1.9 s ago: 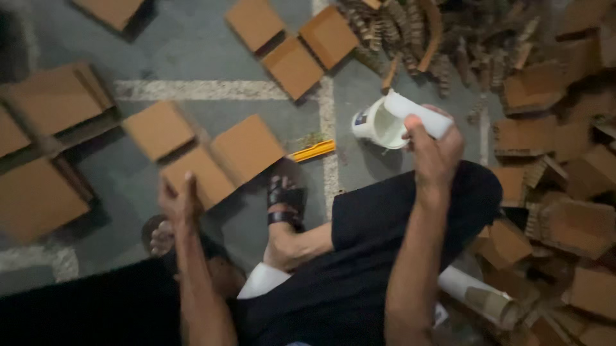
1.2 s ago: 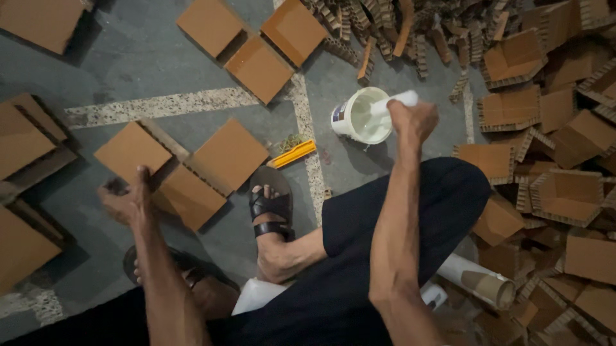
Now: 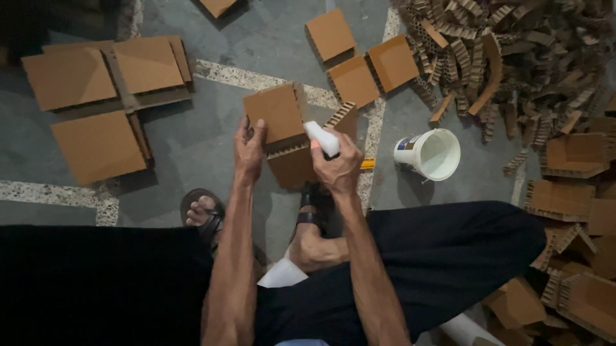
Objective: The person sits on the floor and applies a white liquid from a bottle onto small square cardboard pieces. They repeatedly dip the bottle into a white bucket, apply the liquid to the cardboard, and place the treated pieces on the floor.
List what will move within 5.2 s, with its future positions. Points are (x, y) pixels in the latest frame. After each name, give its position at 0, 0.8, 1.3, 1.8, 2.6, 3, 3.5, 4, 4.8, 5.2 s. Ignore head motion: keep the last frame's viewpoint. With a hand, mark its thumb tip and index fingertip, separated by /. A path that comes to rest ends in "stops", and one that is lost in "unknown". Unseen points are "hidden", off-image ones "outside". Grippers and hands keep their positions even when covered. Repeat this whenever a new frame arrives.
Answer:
white foam glue applicator: (322, 138) (320, 128) (317, 88) (322, 84) (325, 99) (327, 87) (339, 115) (324, 103) (464, 154) (441, 156)
L-shaped three-panel cardboard piece: (296, 136) (293, 137) (296, 138) (296, 139) (297, 143) (296, 137) (288, 131) (290, 132) (272, 101) (278, 80)
left hand: (261, 122)/(257, 106) (259, 125)/(259, 110) (262, 124)/(263, 112) (262, 124)/(263, 112) (263, 126)/(262, 113) (264, 124)/(263, 110) (250, 115)/(254, 104) (247, 109)/(256, 103) (221, 101)/(244, 82) (250, 103)/(257, 87)
right hand: (315, 139)/(326, 126) (314, 131)/(318, 125) (312, 95)/(316, 87) (316, 92)/(319, 86) (317, 103)/(323, 93) (319, 95)/(325, 85) (332, 122)/(333, 109) (319, 111)/(323, 100) (460, 157)/(470, 156) (433, 160)/(444, 164)

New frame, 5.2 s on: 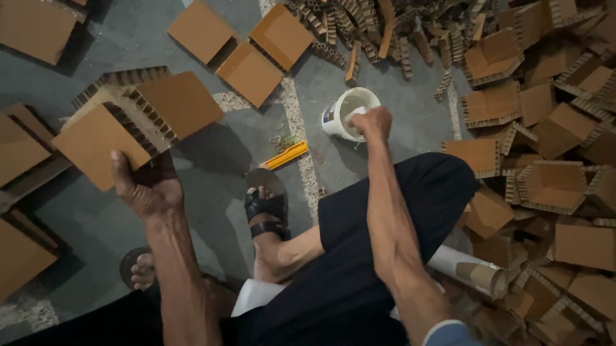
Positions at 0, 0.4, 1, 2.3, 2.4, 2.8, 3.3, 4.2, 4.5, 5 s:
white foam glue applicator: (358, 115) (361, 120) (228, 137) (215, 152) (221, 148) (201, 139) (201, 146) (360, 110) (353, 111) (341, 120)
L-shaped three-panel cardboard piece: (137, 120) (141, 117) (168, 114) (138, 121) (136, 119) (126, 121) (137, 118) (160, 151) (162, 147) (163, 145)
left hand: (113, 158)/(119, 135) (119, 156)/(132, 129) (160, 151)/(162, 133) (139, 154)/(138, 135) (136, 156)/(135, 135) (128, 159)/(131, 138) (124, 160)/(129, 137) (156, 195)/(127, 214) (157, 194)/(131, 211) (165, 184)/(133, 198)
right hand: (352, 122)/(365, 121) (365, 112)/(367, 123) (225, 145)/(233, 124) (210, 157)/(216, 143) (217, 150)/(224, 136) (195, 149)/(200, 131) (193, 152)/(198, 136) (358, 114)/(370, 110) (349, 115)/(360, 116) (347, 112)/(347, 118)

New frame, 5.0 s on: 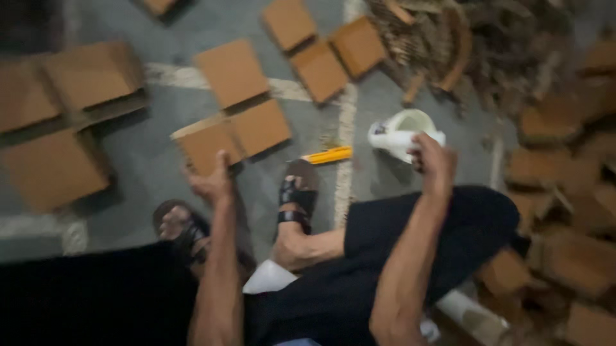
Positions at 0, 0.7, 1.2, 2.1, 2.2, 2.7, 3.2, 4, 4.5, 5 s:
white foam glue applicator: (406, 140) (414, 134) (420, 142) (234, 128) (227, 119) (247, 147) (243, 158) (369, 92) (425, 139) (429, 139)
L-shaped three-panel cardboard piece: (231, 115) (233, 115) (236, 116) (221, 117) (219, 116) (220, 115) (218, 114) (244, 124) (237, 134) (236, 130)
left hand: (222, 152)/(190, 156) (221, 156)/(190, 157) (225, 149)/(191, 150) (213, 157)/(182, 162) (212, 156)/(182, 161) (213, 153)/(181, 159) (211, 153)/(181, 159) (206, 145)/(173, 134) (187, 121)/(174, 86) (240, 165)/(184, 165)
right hand: (416, 135)/(412, 140) (409, 136)/(422, 136) (427, 137)/(432, 148) (228, 127)/(235, 122) (222, 121)/(229, 114) (243, 151)/(245, 146) (237, 162)/(238, 158) (365, 97)/(366, 86) (423, 142)/(431, 141) (425, 143)/(435, 147)

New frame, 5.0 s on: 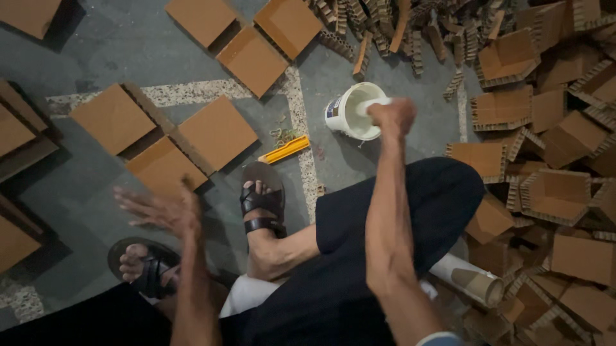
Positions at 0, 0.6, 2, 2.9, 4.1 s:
white foam glue applicator: (373, 106) (336, 122) (191, 147) (391, 99) (356, 123)
L-shaped three-panel cardboard piece: (168, 139) (164, 146) (151, 143) (177, 112) (182, 122)
left hand: (184, 174)/(116, 190) (197, 175)/(128, 193) (189, 174)/(120, 190) (175, 143)/(106, 116) (242, 207)/(215, 181)
right hand: (371, 111)/(382, 112) (339, 118)/(339, 120) (184, 151)/(191, 148) (389, 102)/(402, 103) (361, 112)/(363, 115)

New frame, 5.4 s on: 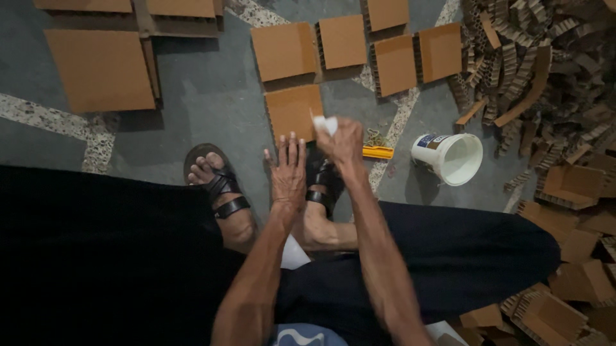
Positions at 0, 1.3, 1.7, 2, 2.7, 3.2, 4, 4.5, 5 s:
white foam glue applicator: (325, 125) (333, 139) (374, 162) (361, 160) (354, 160) (349, 156) (435, 149) (464, 160) (481, 166)
L-shaped three-panel cardboard piece: (303, 75) (303, 75) (303, 75) (308, 82) outside outside stops
L-shaped three-panel cardboard piece: (120, 31) (120, 31) (120, 31) (120, 31) (120, 31) (120, 31) (178, 1) (287, 93) (309, 84)
left hand: (303, 176)/(300, 140) (303, 169)/(300, 138) (288, 85)/(282, 42) (277, 68)/(274, 31) outside (199, 1)/outside (212, 22)/outside (262, 80)/(257, 79) (281, 78)/(284, 68)
right hand: (317, 124)/(323, 127) (327, 140)/(334, 139) (366, 163)/(373, 160) (356, 159)/(364, 153) (349, 161)/(357, 154) (344, 158)/(353, 151) (430, 149)/(451, 150) (461, 162)/(472, 167) (488, 163)/(482, 176)

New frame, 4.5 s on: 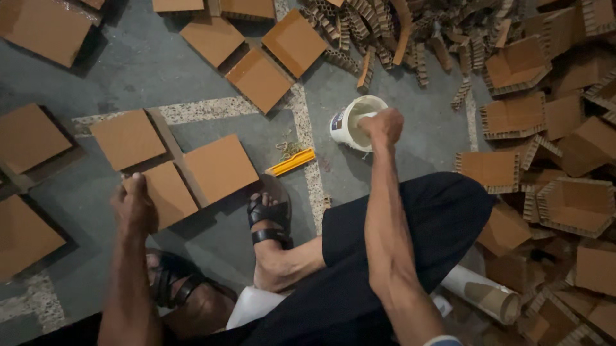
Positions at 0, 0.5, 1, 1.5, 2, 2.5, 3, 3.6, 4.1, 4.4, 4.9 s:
white foam glue applicator: (366, 118) (378, 116) (269, 155) (250, 196) (239, 181) (238, 171) (271, 182) (235, 189) (207, 190) (216, 184) (210, 197)
L-shaped three-panel cardboard piece: (173, 168) (169, 157) (183, 150) (173, 150) (173, 150) (175, 148) (164, 165) (172, 174) stops
small honeycomb cardboard scrap: hidden hidden hidden hidden hidden hidden hidden hidden hidden (343, 68) (286, 149)
left hand: (137, 176)/(140, 174) (132, 173)/(134, 160) (150, 174)/(132, 156) (135, 178)/(112, 157) (136, 178)/(117, 155) (138, 176)/(126, 152) (128, 189)/(118, 181) (229, 196)/(237, 186) (204, 193)/(215, 196) (217, 183)/(225, 188) (214, 197)/(220, 192)
right hand: (363, 122)/(377, 119) (380, 110)/(386, 123) (276, 155)/(279, 144) (241, 201)/(246, 193) (233, 192)/(243, 180) (232, 182)/(248, 169) (272, 190)/(269, 174) (250, 192)/(242, 186) (344, 44)/(350, 41) (339, 68)/(355, 57) (281, 161)/(283, 135)

